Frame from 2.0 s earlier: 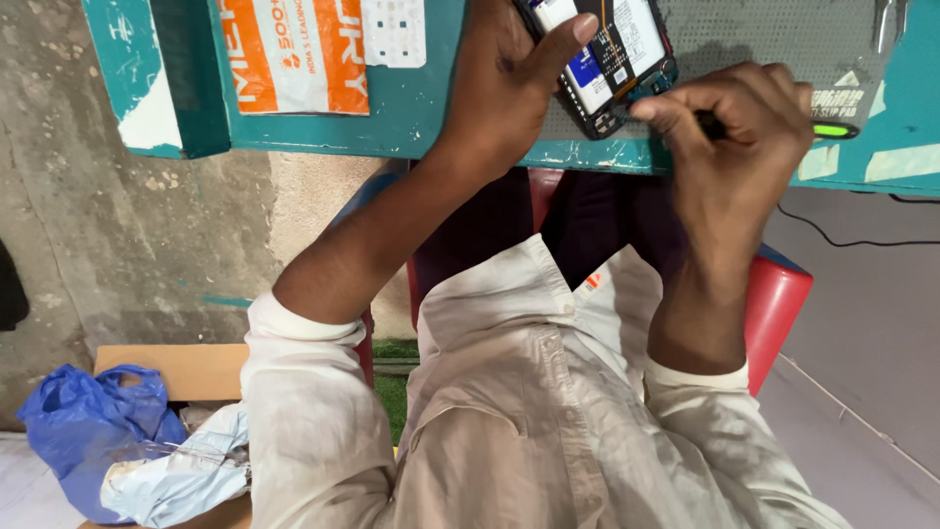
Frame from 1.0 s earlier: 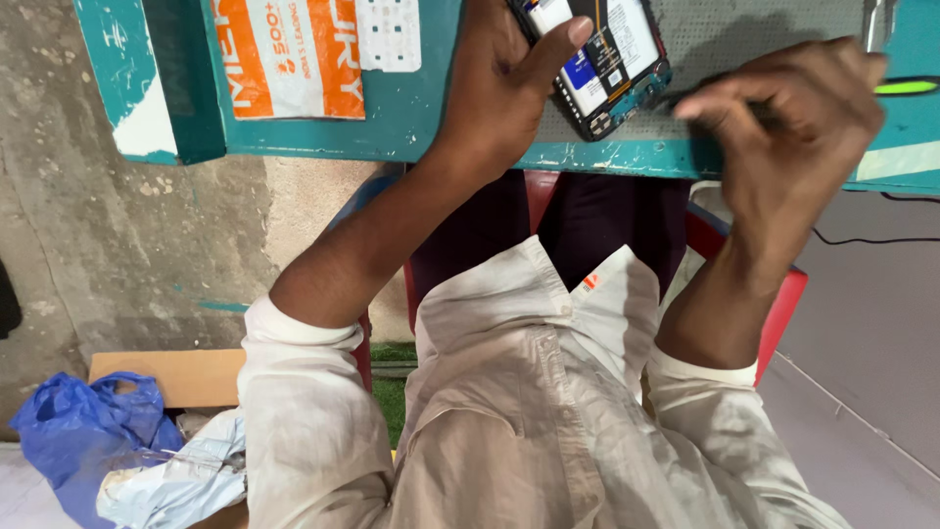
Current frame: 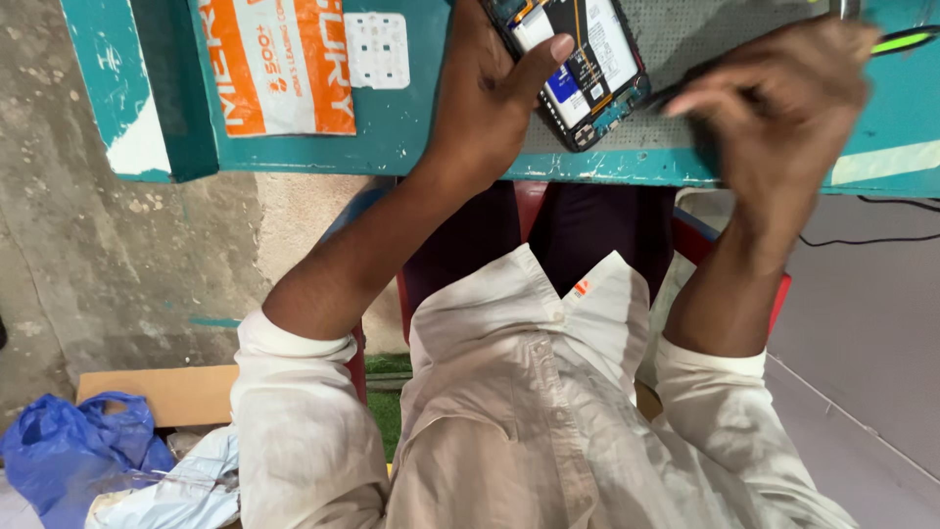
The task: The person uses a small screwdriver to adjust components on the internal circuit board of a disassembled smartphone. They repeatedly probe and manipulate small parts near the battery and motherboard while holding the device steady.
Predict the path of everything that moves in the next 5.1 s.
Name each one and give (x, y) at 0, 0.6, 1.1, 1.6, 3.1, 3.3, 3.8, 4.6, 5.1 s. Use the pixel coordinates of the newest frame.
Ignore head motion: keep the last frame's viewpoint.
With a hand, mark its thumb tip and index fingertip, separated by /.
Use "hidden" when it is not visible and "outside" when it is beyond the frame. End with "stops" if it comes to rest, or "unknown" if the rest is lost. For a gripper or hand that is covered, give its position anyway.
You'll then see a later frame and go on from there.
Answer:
opened smartphone with exposed battery: (566, 44) (572, 38) (581, 29) (586, 36) (578, 39) (579, 38) (580, 34) (538, 1) (564, 6)
green and black toothbrush: (796, 68) (843, 71) outside (796, 42) (796, 42) (796, 42) (796, 42) (799, 14) (780, 78)
left hand: (565, 43)/outside (564, 44)/outside (567, 39)/outside (560, 44)/outside (563, 48)/(550, 11) (568, 56)/(539, 6) (588, 66)/outside (551, 57)/outside (575, 63)/outside
right hand: (688, 104)/(704, 92) (765, 66)/(787, 56) (791, 46)/(786, 1) (648, 139)/(692, 128) (644, 127)/(648, 138) (638, 126)/(646, 137) (634, 147)/(669, 128) (766, 31)/(758, 18) (716, 94)/(721, 72)

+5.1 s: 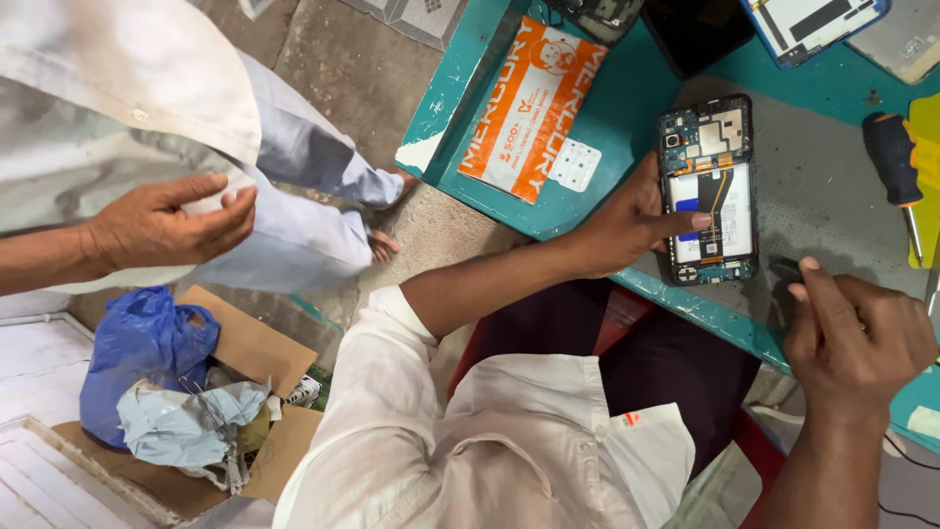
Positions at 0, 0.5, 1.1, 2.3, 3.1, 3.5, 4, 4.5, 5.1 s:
green and black toothbrush: (849, 303) (865, 303) (865, 301) (869, 294) (865, 294) stops
right hand: (798, 287)/(805, 272) (820, 285)/(819, 263) (814, 276)/(809, 252) (818, 278)/(811, 253) (814, 276)/(805, 251) (808, 270)/(804, 250) stops

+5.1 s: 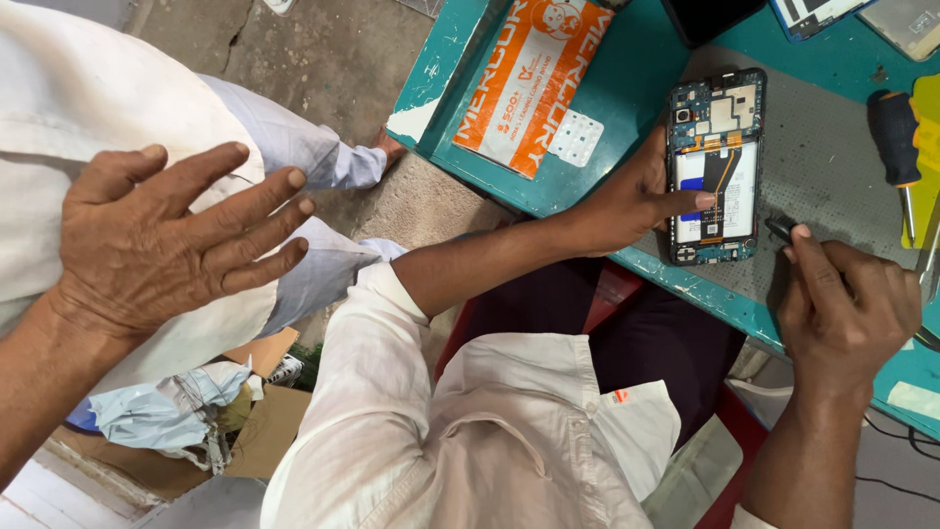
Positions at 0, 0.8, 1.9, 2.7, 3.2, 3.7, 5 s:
opened smartphone with exposed battery: (715, 168) (712, 167) (689, 186) (695, 191) (694, 193) (696, 196) (688, 195)
green and black toothbrush: (849, 282) (845, 283) (804, 288) (825, 285) (805, 287) (798, 282) (835, 320)
left hand: (709, 203)/(694, 115) (708, 201)/(698, 121) (690, 211)/(685, 133) (693, 217)/(685, 143) (696, 217)/(688, 153) (697, 219)/(692, 150) (687, 223)/(681, 140)
right hand: (799, 263)/(797, 239) (792, 254)/(796, 240) (705, 276)/(725, 269) (734, 271)/(734, 268) (710, 271)/(725, 266) (714, 261)/(724, 260) (793, 299)/(811, 272)

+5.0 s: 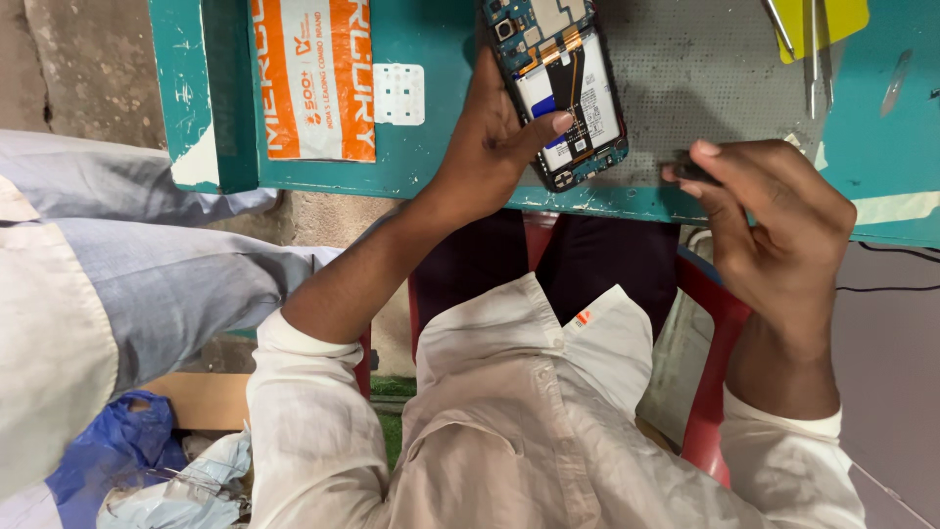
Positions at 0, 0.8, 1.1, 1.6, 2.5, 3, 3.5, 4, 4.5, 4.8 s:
opened smartphone with exposed battery: (555, 85) (562, 61) (582, 55) (578, 97) (574, 100) (579, 95) (579, 94) (574, 97) (587, 94) (583, 92)
green and black toothbrush: (742, 188) (752, 200) (785, 196) (780, 192) (745, 144) (701, 149) (749, 138) (738, 159) (733, 159) (769, 145)
left hand: (566, 119)/(522, 19) (571, 106)/(550, 31) (591, 101)/(555, 18) (588, 130)/(547, 43) (584, 128)/(538, 37) (588, 125)/(540, 31) (587, 122)/(539, 27) (580, 115)/(549, 40) (583, 105)/(566, 31) (580, 105)/(566, 34)
right hand: (696, 174)/(696, 144) (698, 212)/(725, 157) (714, 211)/(760, 150) (696, 190)/(704, 180) (667, 157)/(658, 157) (649, 175)/(636, 170) (668, 167)/(660, 165) (647, 210)/(653, 212) (644, 197)/(645, 198) (683, 179)/(684, 181)

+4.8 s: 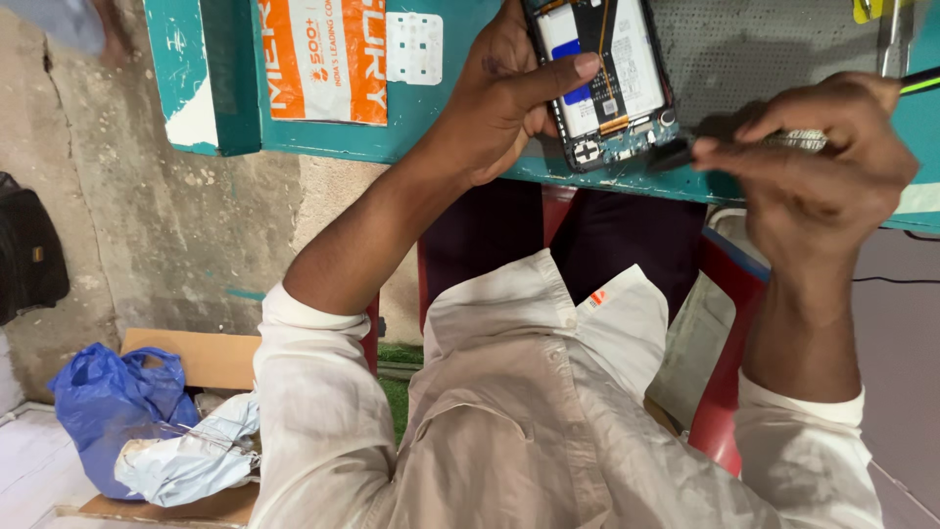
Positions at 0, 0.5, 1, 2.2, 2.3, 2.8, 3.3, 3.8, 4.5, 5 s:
green and black toothbrush: (805, 115) (791, 129) (780, 133) (775, 129) (774, 121) (736, 141) (732, 130) (732, 131) (810, 117) (749, 146)
left hand: (588, 63)/outside (585, 63)/outside (584, 70)/outside (570, 65)/outside (576, 64)/(564, 3) (573, 60)/(569, 15) (575, 61)/(580, 39) (572, 58)/(576, 29) (571, 59)/(567, 24) (572, 54)/(580, 41)
right hand: (702, 152)/(703, 155) (689, 170)/(680, 178) (668, 175)/(672, 183) (681, 149)/(677, 154) (691, 144)/(682, 146) (635, 158)/(630, 167) (625, 163)/(632, 168) (648, 163)/(643, 171) (712, 140)/(726, 121) (626, 197)/(655, 154)

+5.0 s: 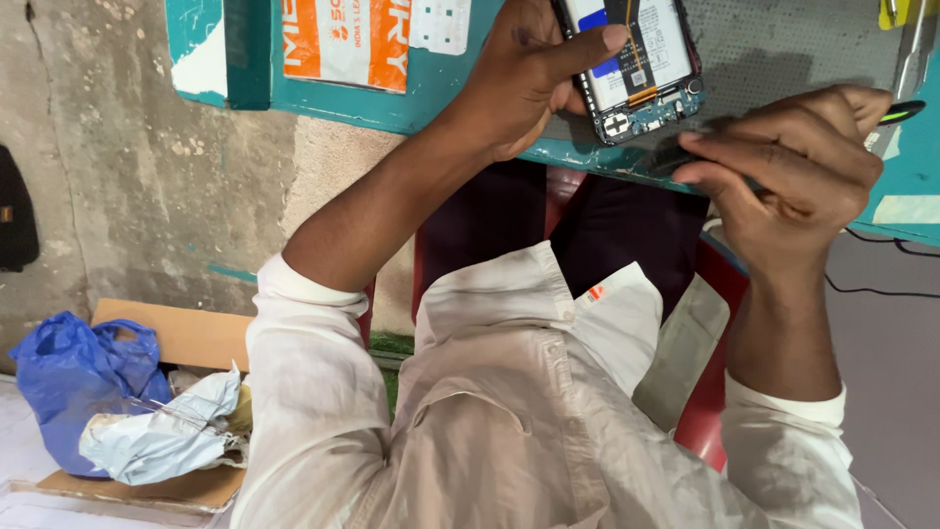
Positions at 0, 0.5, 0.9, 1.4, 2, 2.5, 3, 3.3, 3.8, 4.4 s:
opened smartphone with exposed battery: (623, 28) (626, 31) (624, 33) (628, 42) stops
green and black toothbrush: (790, 138) (790, 117) (795, 117) (835, 113) (823, 108) (780, 126) (817, 117) (824, 112) (809, 112) (843, 129)
left hand: (618, 34)/(622, 24) (619, 42)/(618, 16) (618, 43)/outside (627, 55)/outside (626, 75)/outside (635, 76)/outside (633, 75)/outside (633, 74)/outside (634, 72)/outside (634, 74)/outside
right hand: (658, 185)/(691, 143) (685, 150)/(758, 102) (670, 157)/(750, 99) (697, 154)/(796, 76) (691, 134)/(784, 70) (662, 151)/(746, 91) (681, 143)/(772, 72) (688, 137)/(790, 71) (686, 135)/(777, 73) (724, 166)/(771, 94)

